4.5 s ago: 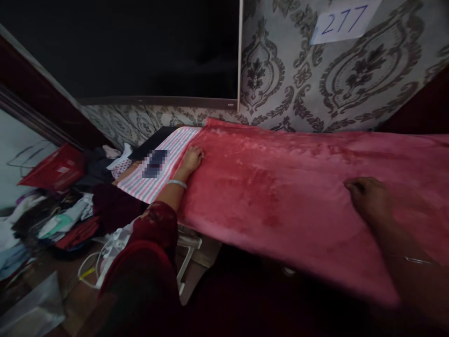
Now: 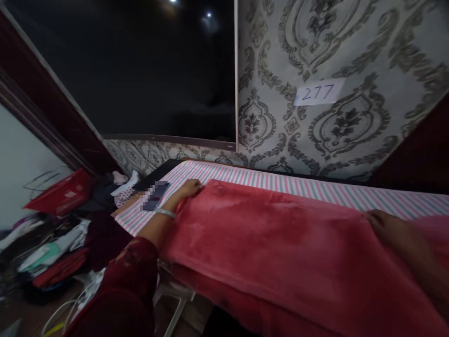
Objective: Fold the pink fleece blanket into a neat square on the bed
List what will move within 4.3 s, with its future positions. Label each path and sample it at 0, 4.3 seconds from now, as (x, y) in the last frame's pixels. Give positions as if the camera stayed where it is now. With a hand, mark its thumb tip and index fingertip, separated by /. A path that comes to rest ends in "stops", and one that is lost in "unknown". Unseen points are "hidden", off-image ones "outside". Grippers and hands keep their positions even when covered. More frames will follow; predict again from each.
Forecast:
pink fleece blanket: (330, 257) (352, 299)
left hand: (205, 184)/(203, 182) (164, 230)/(156, 235)

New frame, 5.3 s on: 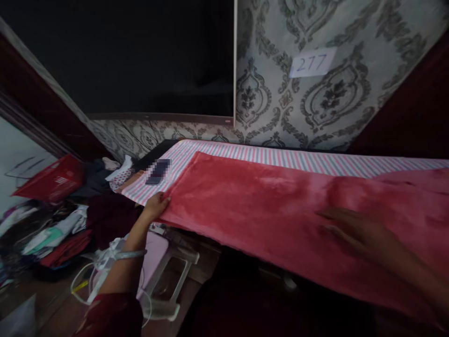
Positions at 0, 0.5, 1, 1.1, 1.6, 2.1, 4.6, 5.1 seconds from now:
pink fleece blanket: (326, 225) (265, 212) (232, 196) (232, 191) (239, 196) (262, 190) (299, 196) (284, 177)
left hand: (169, 198)/(167, 198) (168, 204)/(167, 195) (162, 193)/(164, 182) (158, 182)/(159, 172) (160, 188)/(158, 182) (163, 186)/(158, 181) unknown
right hand: (328, 221)/(318, 215) (221, 160)/(220, 156) (204, 143)/(205, 143) (200, 133)/(201, 132) (204, 153)/(202, 149) (234, 224)/(229, 212) (271, 237)/(267, 234) (265, 241)/(267, 225)

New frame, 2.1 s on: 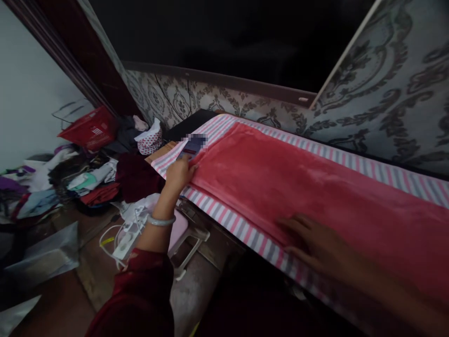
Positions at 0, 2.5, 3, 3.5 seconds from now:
pink fleece blanket: (344, 215) outside (438, 225) (438, 225)
right hand: (286, 245)/(277, 224) (350, 290)/(333, 275) (329, 284)/(331, 260) (345, 284)/(339, 263)

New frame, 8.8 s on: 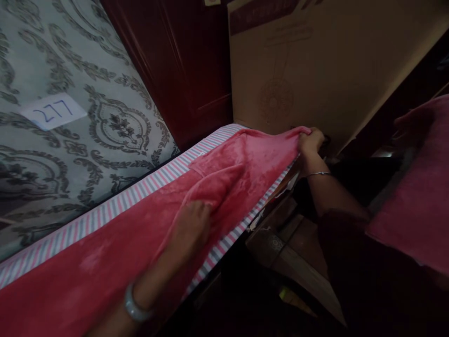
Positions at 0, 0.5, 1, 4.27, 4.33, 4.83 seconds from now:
pink fleece blanket: (144, 248) (135, 256) (146, 243) (160, 226) stops
left hand: (204, 215)/(207, 210) (216, 238)/(221, 245) (220, 235)/(224, 239) (188, 265)/(201, 249) (188, 266)/(202, 250) (193, 262)/(206, 250)
right hand: (302, 135)/(301, 133) (304, 137)/(302, 133) (294, 144)/(296, 135) (299, 150)/(298, 149) (300, 150)/(298, 149) (299, 153)/(299, 152)

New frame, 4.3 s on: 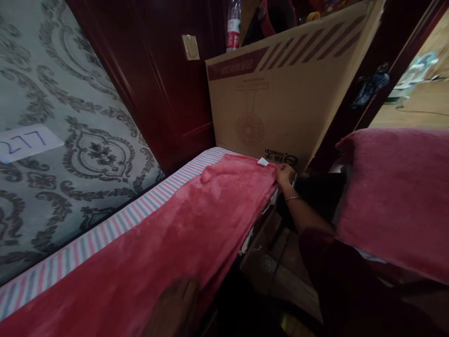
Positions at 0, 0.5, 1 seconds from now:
left hand: (180, 313)/(196, 287) (186, 306)/(200, 286) (182, 307)/(201, 286)

